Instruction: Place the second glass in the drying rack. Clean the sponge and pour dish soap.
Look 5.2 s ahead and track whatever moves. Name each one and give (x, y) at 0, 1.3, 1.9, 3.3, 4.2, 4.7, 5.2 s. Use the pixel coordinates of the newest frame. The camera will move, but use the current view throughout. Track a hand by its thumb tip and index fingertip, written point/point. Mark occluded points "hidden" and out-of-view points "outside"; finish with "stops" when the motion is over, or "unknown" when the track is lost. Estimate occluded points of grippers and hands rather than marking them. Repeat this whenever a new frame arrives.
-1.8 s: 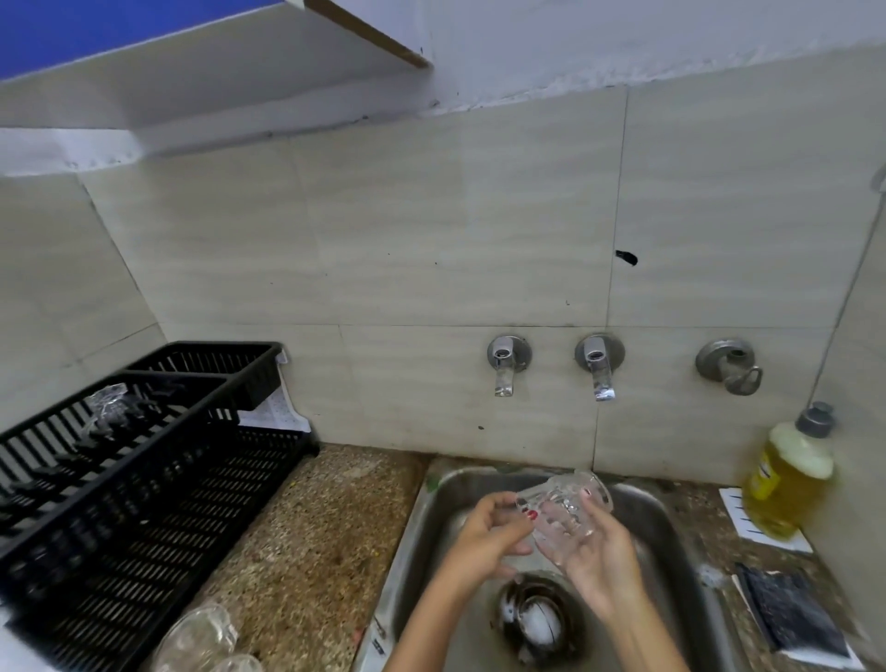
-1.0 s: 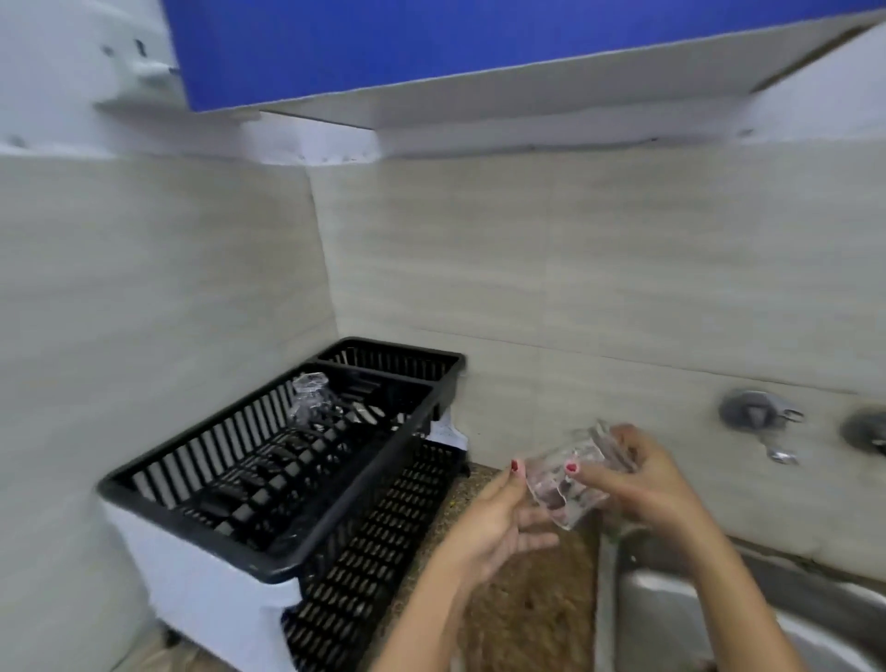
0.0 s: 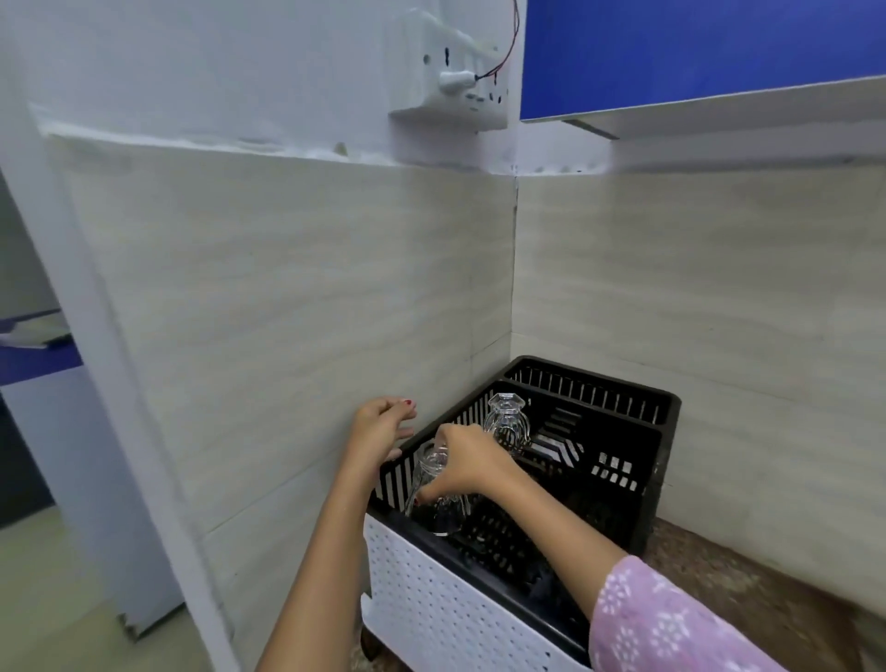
clear glass mug: (439, 488) (543, 512) hidden hidden hidden hidden hidden
left hand: (410, 399)/(414, 402) outside outside outside outside outside outside
right hand: (417, 495)/(438, 443) outside outside outside outside outside outside

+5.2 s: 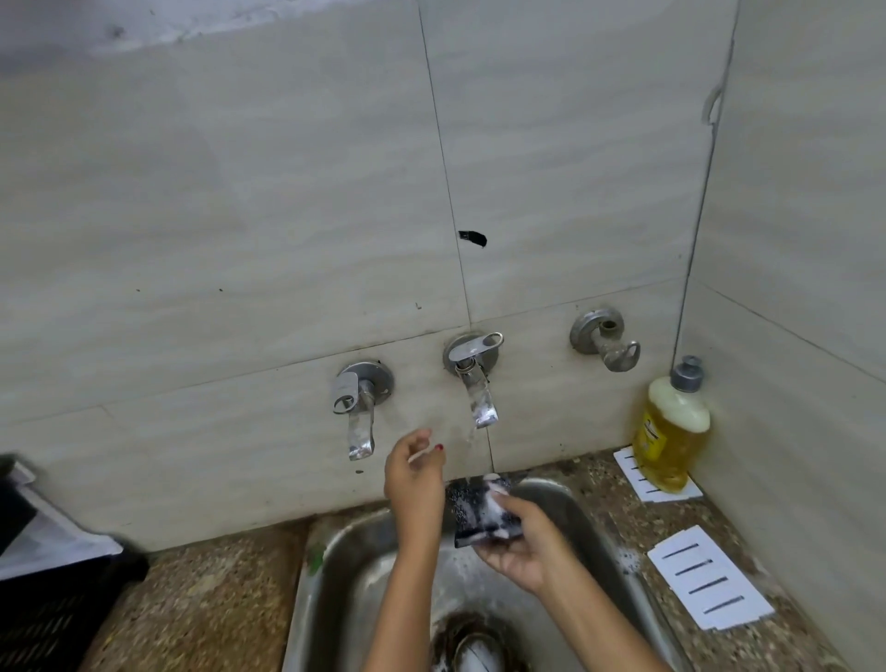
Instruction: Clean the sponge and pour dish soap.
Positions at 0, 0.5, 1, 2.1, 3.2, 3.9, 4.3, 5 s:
black speckled sponge: (483, 510) (464, 488) (450, 483) (494, 474) (482, 478) (494, 497) (475, 504) (495, 482)
left hand: (435, 447)/(429, 430) (407, 489)/(402, 474) (392, 498)/(386, 482) (407, 504)/(404, 491) (426, 488)/(456, 504) (475, 491)/(476, 473) (463, 503)/(468, 501) (481, 490)/(487, 467)
right hand: (484, 500)/(483, 510) (462, 507)/(472, 483) (451, 509)/(453, 481) (496, 493)/(505, 443) (477, 495)/(468, 459) (528, 415)/(526, 373) (486, 372)/(475, 308) (478, 383)/(457, 332)

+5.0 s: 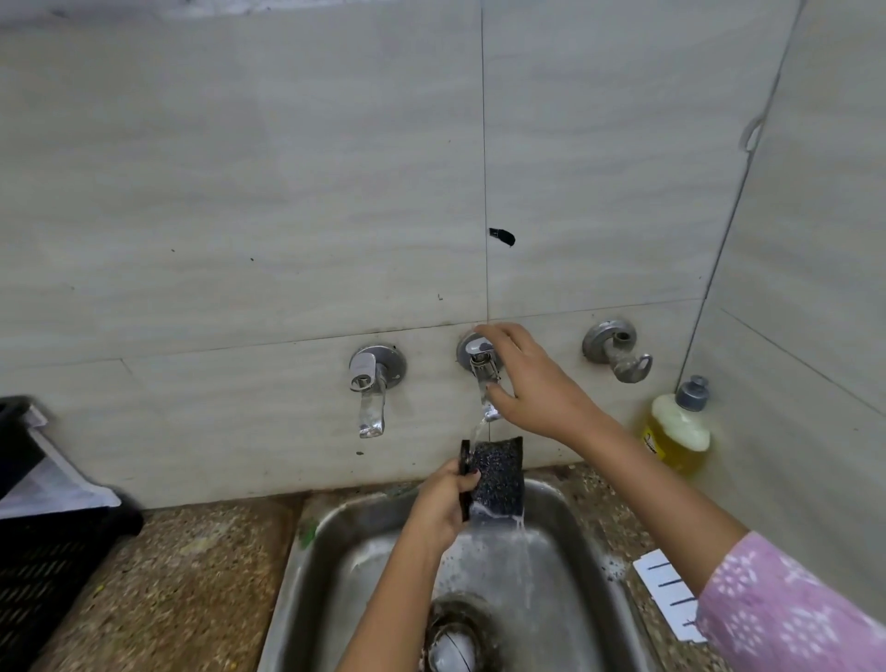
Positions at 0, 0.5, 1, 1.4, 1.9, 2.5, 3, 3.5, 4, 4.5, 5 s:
black speckled sponge: (493, 477) (464, 460) (466, 503) (460, 465) (480, 481) (472, 484) (469, 495) (470, 468) (462, 476) (457, 519) (469, 546)
chrome tap handle: (486, 344) (486, 344) (486, 344) (486, 343) (485, 345) (485, 343) (486, 344) (476, 348) (477, 354) stops
left hand: (479, 483)/(486, 462) (454, 467)/(457, 450) (467, 484)/(474, 491) (460, 453)/(467, 455) (479, 481)/(473, 462) (471, 477)/(471, 472) (460, 473)/(481, 479) (440, 435)/(491, 459) (428, 431)/(476, 451) (452, 484)/(467, 499) (464, 518)/(472, 532)
right hand: (489, 378)/(475, 326) (495, 378)/(473, 334) (499, 376)/(474, 334) (503, 372)/(475, 332) (503, 378)/(474, 334) (501, 381)/(473, 336) (486, 371)/(471, 333) (477, 340)/(477, 349) (486, 374)/(462, 377) (467, 407)/(473, 357) (634, 506)/(663, 479)

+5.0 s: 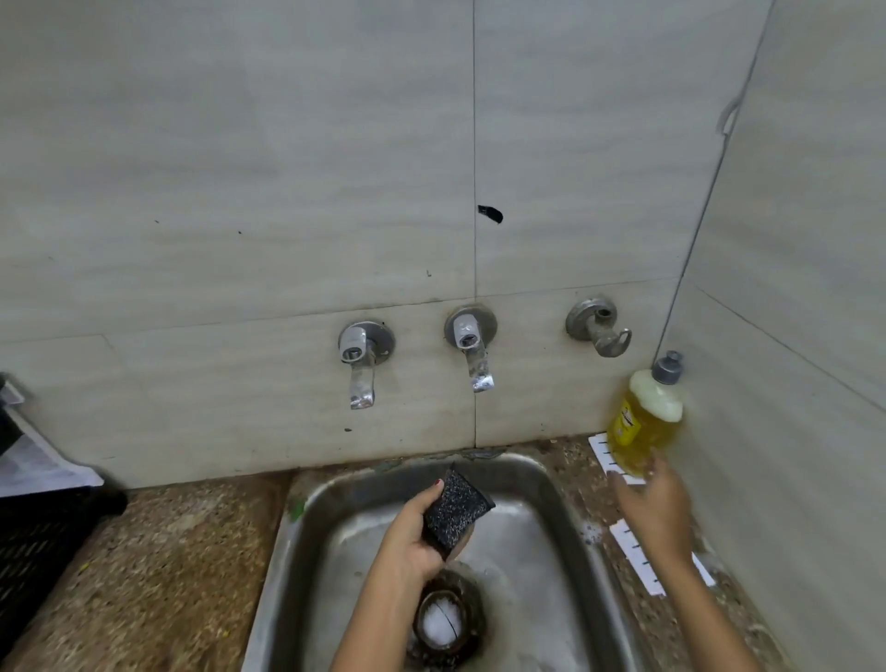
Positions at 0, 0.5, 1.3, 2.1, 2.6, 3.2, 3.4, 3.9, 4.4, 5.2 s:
black speckled sponge: (455, 511) (433, 522) (440, 584) (453, 625) (463, 629) (473, 634) (472, 627) (472, 604) (473, 562) (473, 569)
yellow dish soap bottle: (647, 416) (631, 410) (587, 569) outside (618, 664) (616, 617) (602, 595) (642, 477) (643, 432) (640, 419)
left hand: (450, 486)/(459, 498) (432, 506)/(442, 507) (439, 574)/(445, 564) (453, 615)/(456, 601) (465, 620)/(469, 598) (475, 617)/(482, 613) (470, 607)/(480, 604) (479, 591)/(486, 585) (464, 541)/(481, 537) (459, 546)/(476, 543)
right hand: (611, 472)/(638, 447) (607, 419)/(644, 419) (612, 583)/(583, 525) outside/(591, 605) (625, 664)/(602, 601) (612, 629)/(602, 567) (599, 620)/(576, 533) (615, 488)/(648, 462) (615, 438)/(659, 431) (580, 505)/(581, 493)

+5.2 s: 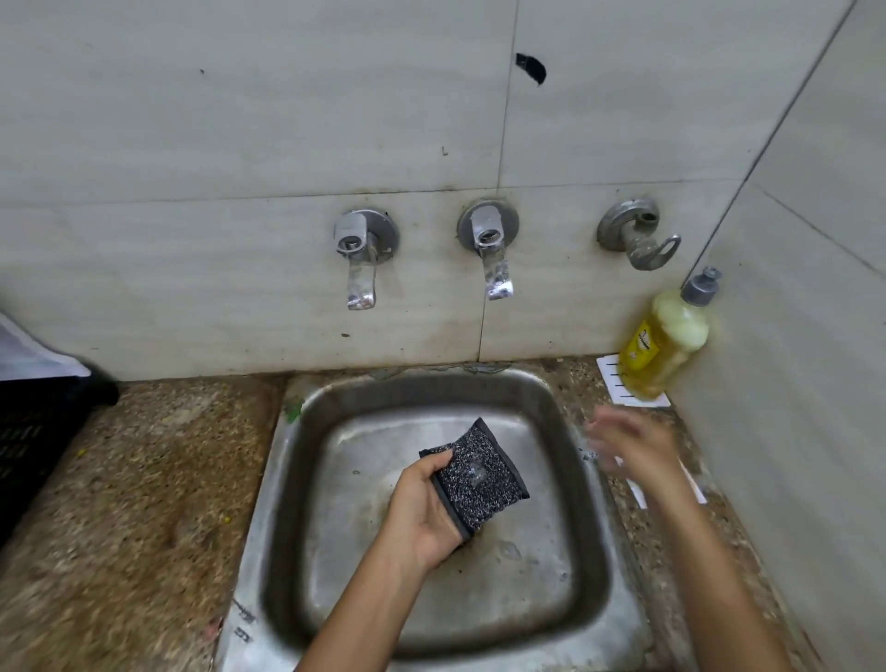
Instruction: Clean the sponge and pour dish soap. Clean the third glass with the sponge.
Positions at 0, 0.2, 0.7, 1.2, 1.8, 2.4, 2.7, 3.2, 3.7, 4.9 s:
black speckled sponge: (475, 478) (482, 523) (438, 564) (295, 548) (187, 591) (223, 612) (325, 580) (475, 533) (505, 509) (480, 503)
clear glass mug: outside outside outside outside outside outside (93, 549) (318, 461) (382, 470) (447, 498)
left hand: (461, 457)/(479, 455) (467, 492)/(494, 497) (410, 538)/(425, 536) (51, 592)/(47, 592) outside outside (77, 572)/(48, 621) (324, 511)/(313, 529) (380, 500)/(369, 551) (455, 515)/(444, 561)
right hand: (588, 425)/(590, 413) (488, 515)/(480, 508) (436, 548)/(433, 536) (296, 538)/(292, 541) (190, 595)/(189, 576) (198, 595)/(241, 590) unknown

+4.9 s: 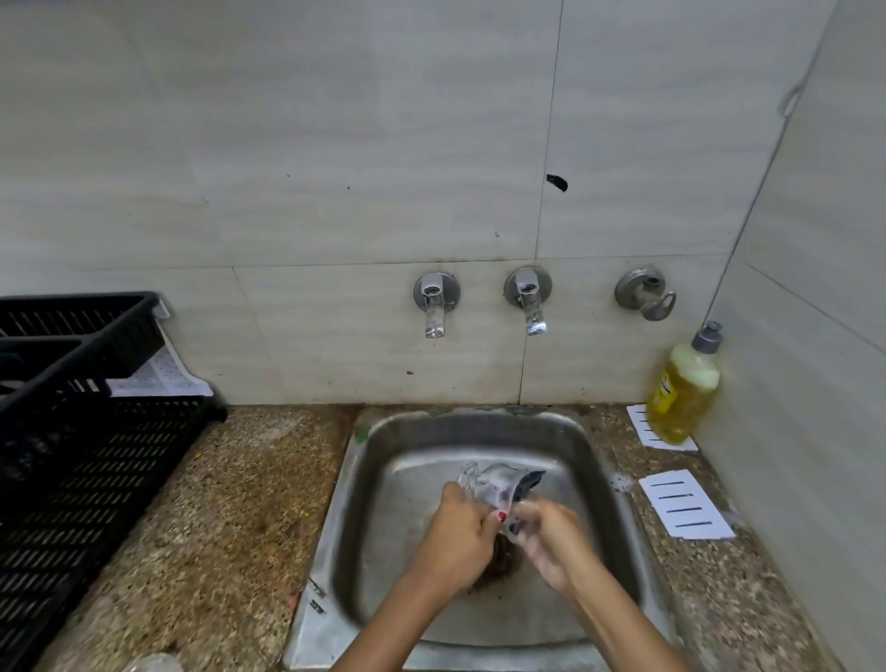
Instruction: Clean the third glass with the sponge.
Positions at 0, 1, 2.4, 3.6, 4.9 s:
black speckled sponge: (521, 496) (508, 496) (434, 491) (439, 485) (471, 509)
clear glass mug: (493, 489) (485, 496) (432, 483) (437, 464) (450, 473)
left hand: (499, 503)/(490, 538) (487, 503)/(470, 535) (428, 449)/(459, 457) (448, 446)/(453, 454) (472, 496)/(468, 469)
right hand: (512, 520)/(500, 504) (515, 503)/(509, 482) (435, 509)/(420, 470) (443, 487)/(435, 458) (471, 479)/(455, 462)

